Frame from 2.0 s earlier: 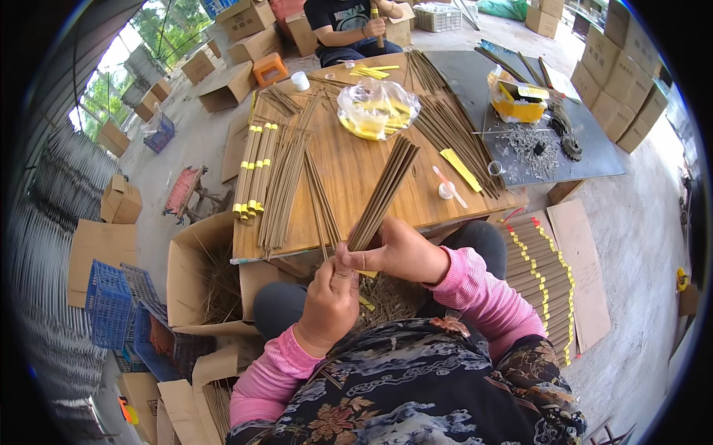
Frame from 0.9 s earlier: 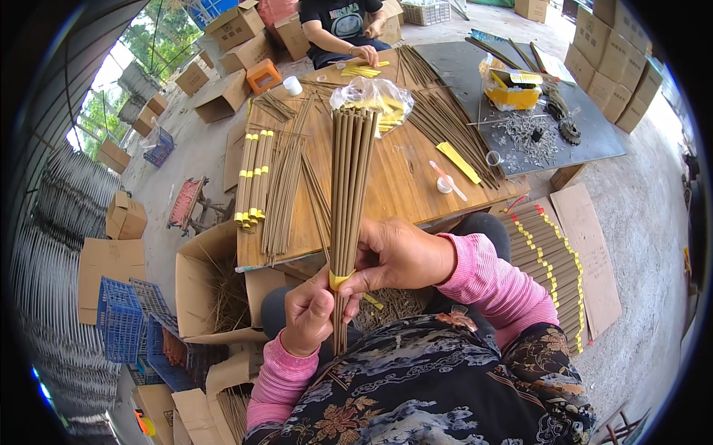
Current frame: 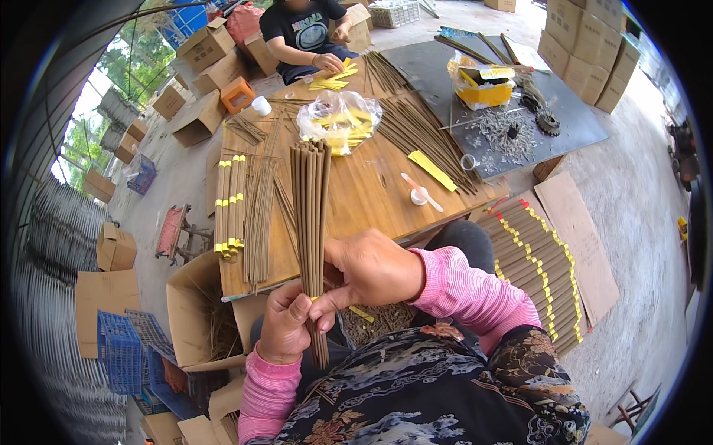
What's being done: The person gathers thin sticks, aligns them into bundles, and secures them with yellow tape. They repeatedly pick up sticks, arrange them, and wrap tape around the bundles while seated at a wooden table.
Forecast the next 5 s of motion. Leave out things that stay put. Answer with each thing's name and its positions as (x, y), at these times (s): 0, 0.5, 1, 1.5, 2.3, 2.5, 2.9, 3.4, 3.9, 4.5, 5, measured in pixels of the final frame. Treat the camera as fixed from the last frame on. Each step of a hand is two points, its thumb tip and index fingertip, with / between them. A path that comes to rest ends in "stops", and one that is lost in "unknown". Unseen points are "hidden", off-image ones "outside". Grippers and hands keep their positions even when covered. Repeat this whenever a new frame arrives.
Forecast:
bundle of thin brown sticks: (312, 254) (276, 224) (273, 225) (276, 226) (260, 235) (254, 239) (245, 253) (239, 261) (237, 262) (233, 264) (229, 267)
flat wooden glue spatula: (422, 192) (416, 189) (432, 187) (432, 195) (441, 192) (423, 192) (309, 269) (283, 296) (279, 301) (277, 308) (277, 301)
yellow paper strip: (315, 298) (295, 263) (294, 256) (300, 261) (281, 261) (276, 264) (269, 279) (264, 293) (262, 294) (258, 294) (256, 293)
left hand: (298, 299)/(323, 283) (281, 265)/(299, 255) (279, 259)/(296, 249) (288, 264)/(301, 252) (265, 267)/(281, 248) (259, 268)/(277, 250) (251, 284)/(270, 262) (249, 294)/(266, 273) (244, 297)/(265, 275) (240, 296)/(261, 275) (236, 298)/(256, 277)
right hand: (323, 312)/(334, 270) (419, 201)/(438, 203) (445, 197)/(450, 202) (439, 198)/(441, 201) (452, 194)/(452, 203) (445, 200)/(439, 207) (346, 266)/(342, 273) (322, 289)/(318, 299) (322, 294)/(318, 301) (322, 300)/(316, 303) (325, 292)/(319, 294)

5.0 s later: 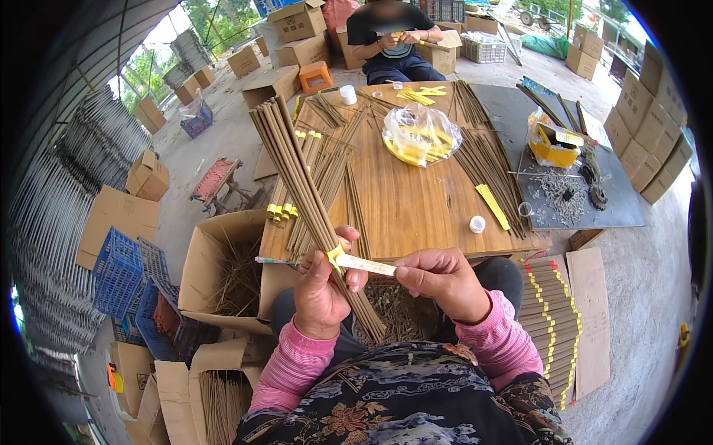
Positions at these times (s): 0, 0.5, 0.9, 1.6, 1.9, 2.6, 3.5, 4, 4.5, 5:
bundle of thin brown sticks: (317, 221) (326, 221) (314, 221) (354, 202) (369, 207) (368, 227) (375, 228) (371, 233) (362, 233) (329, 216)
flat wooden glue spatula: (368, 266) (366, 268) (422, 223) (473, 218) (481, 222) stops
yellow paper strip: (335, 255) (342, 257) (332, 254) (367, 244) (376, 246) (375, 282) (373, 286) (372, 288) (365, 279) (343, 246)
left hand: (312, 253)/(342, 240) (320, 259)/(350, 243) (311, 254)/(340, 240) (359, 246)/(367, 232) (369, 247)/(376, 231) (359, 285)/(382, 272) (361, 274)/(385, 258) (351, 280)/(385, 265) (344, 268)/(384, 254) (324, 244)/(349, 231)
right hand: (402, 274)/(391, 276) (400, 276)/(388, 278) (449, 243)/(437, 243) (477, 230)/(480, 220) (472, 226)/(490, 208) (373, 305)/(357, 263) (374, 291)/(361, 266) (380, 295)/(363, 270) (386, 283)/(368, 259) (377, 286)/(362, 206)

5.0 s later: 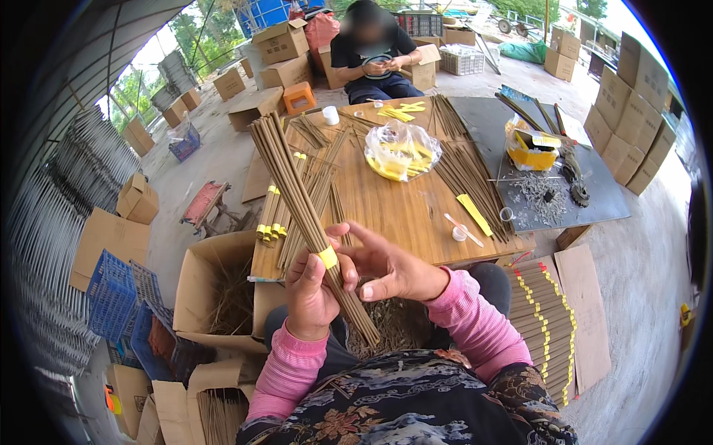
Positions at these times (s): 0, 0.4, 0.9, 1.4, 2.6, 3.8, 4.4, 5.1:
bundle of thin brown sticks: (313, 231) (295, 234) (303, 255) (319, 275) (334, 307) (336, 308) (332, 273) (331, 284)
yellow paper strip: (328, 258) (332, 269) (336, 280) hidden hidden hidden hidden hidden
left hand: (310, 257)/(333, 244) (326, 249)/(325, 244) (306, 234)/(303, 227) (288, 229)/(298, 219) (295, 294)/(320, 230) (305, 297)/(336, 231) (311, 226)/(287, 204) (298, 239)/(307, 220)
right hand: (361, 294)/(345, 221) (346, 301)/(350, 288) (333, 304)/(329, 260) (328, 308)/(336, 307) (347, 345)/(349, 342) (342, 344)/(348, 339) (346, 294)/(356, 288) (339, 301)/(348, 292)

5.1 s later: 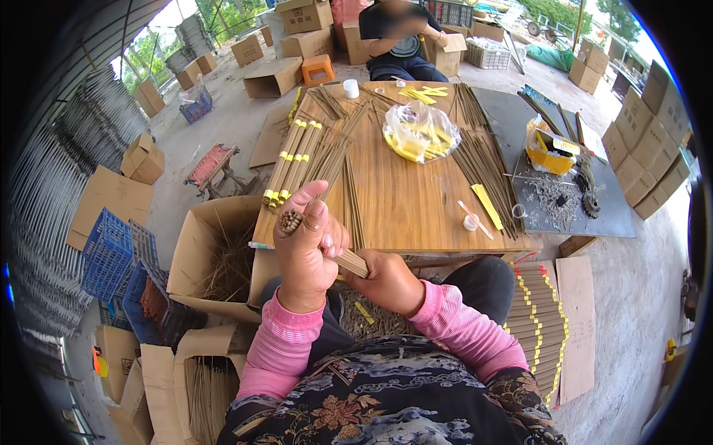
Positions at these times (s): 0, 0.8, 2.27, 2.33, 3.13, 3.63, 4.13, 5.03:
bundle of thin brown sticks: (341, 256) (338, 254) (351, 247) (352, 246) (352, 231) (395, 279) (375, 307) (377, 296)
yellow paper strip: hidden hidden hidden hidden hidden hidden (352, 342) (360, 325)
left hand: (315, 204)/(326, 184) (317, 202)/(318, 173) (291, 202)/(307, 160) (309, 215)/(315, 169) (380, 224)/(356, 181) (417, 282)/(418, 263) (400, 272)/(406, 288) (395, 263)/(400, 280)
right hand: (346, 275)/(356, 267) (347, 277)/(355, 271) (350, 266)/(353, 259) (350, 265)/(352, 257) (380, 265)/(382, 215) (408, 257)/(411, 252) (416, 266)/(404, 255) (485, 202)/(491, 201)

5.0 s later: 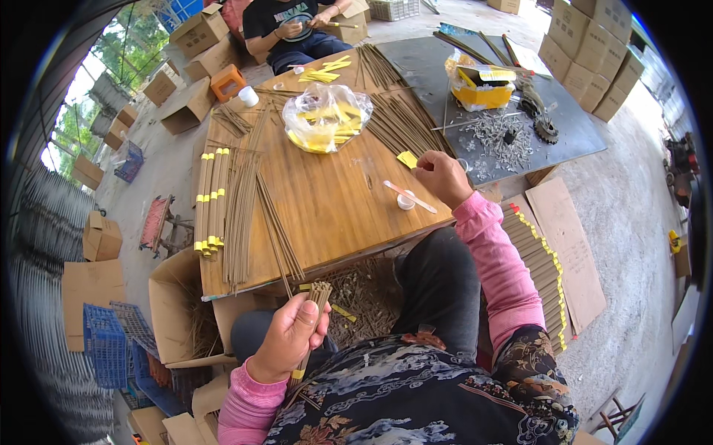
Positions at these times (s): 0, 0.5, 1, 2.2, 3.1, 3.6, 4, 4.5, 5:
bundle of thin brown sticks: (306, 339) (311, 330) hidden (276, 347) (269, 372) (282, 371) (285, 370) (294, 366) (302, 358)
yellow paper strip: (297, 374) (300, 363) hidden (272, 381) (265, 405) hidden hidden hidden hidden
yellow paper strip: (412, 162) (418, 167) (417, 170) (351, 290) (307, 356) (293, 343) (299, 344) (302, 338) (283, 320)
right hand: (415, 174)/(422, 169) (426, 181)/(433, 179) (429, 175)/(434, 176) (351, 283)/(346, 282) (306, 340)/(314, 341) (300, 339)/(314, 339) (304, 340)/(320, 341) (312, 341)/(326, 335) (314, 339)/(319, 330)

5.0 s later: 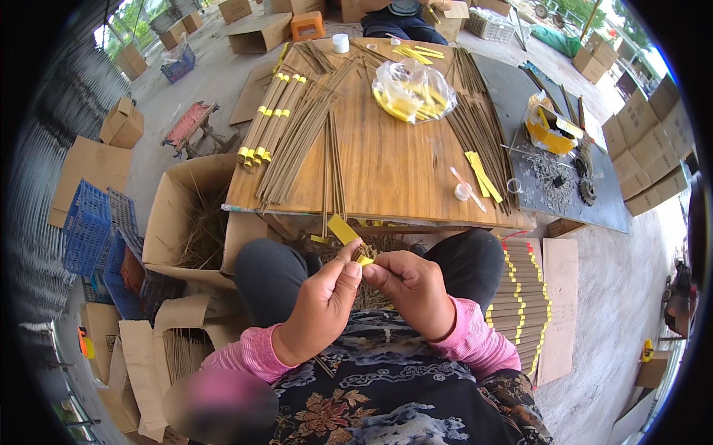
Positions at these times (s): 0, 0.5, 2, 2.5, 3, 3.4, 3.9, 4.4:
bundle of thin brown sticks: (343, 291) (359, 294) (363, 296) (364, 298) (364, 298) (362, 291) (361, 286) (369, 303)
yellow paper strip: (352, 241) (361, 255) (384, 277) (385, 279) (386, 280) (382, 270) (360, 246) (370, 280)
left hand: (357, 270)/(360, 246) (366, 279)/(361, 233) (372, 279)/(352, 233) (372, 281)/(361, 235) (373, 282)/(362, 238) (372, 273)/(356, 231) (371, 270)/(343, 221) (376, 289)/(357, 233)
right hand: (367, 274)/(372, 268) (381, 286)/(368, 275) (381, 295)/(397, 295) (382, 295)/(397, 300) (383, 296)/(398, 300) (381, 287)/(401, 277) (378, 277)/(382, 273) (391, 301)/(379, 285)

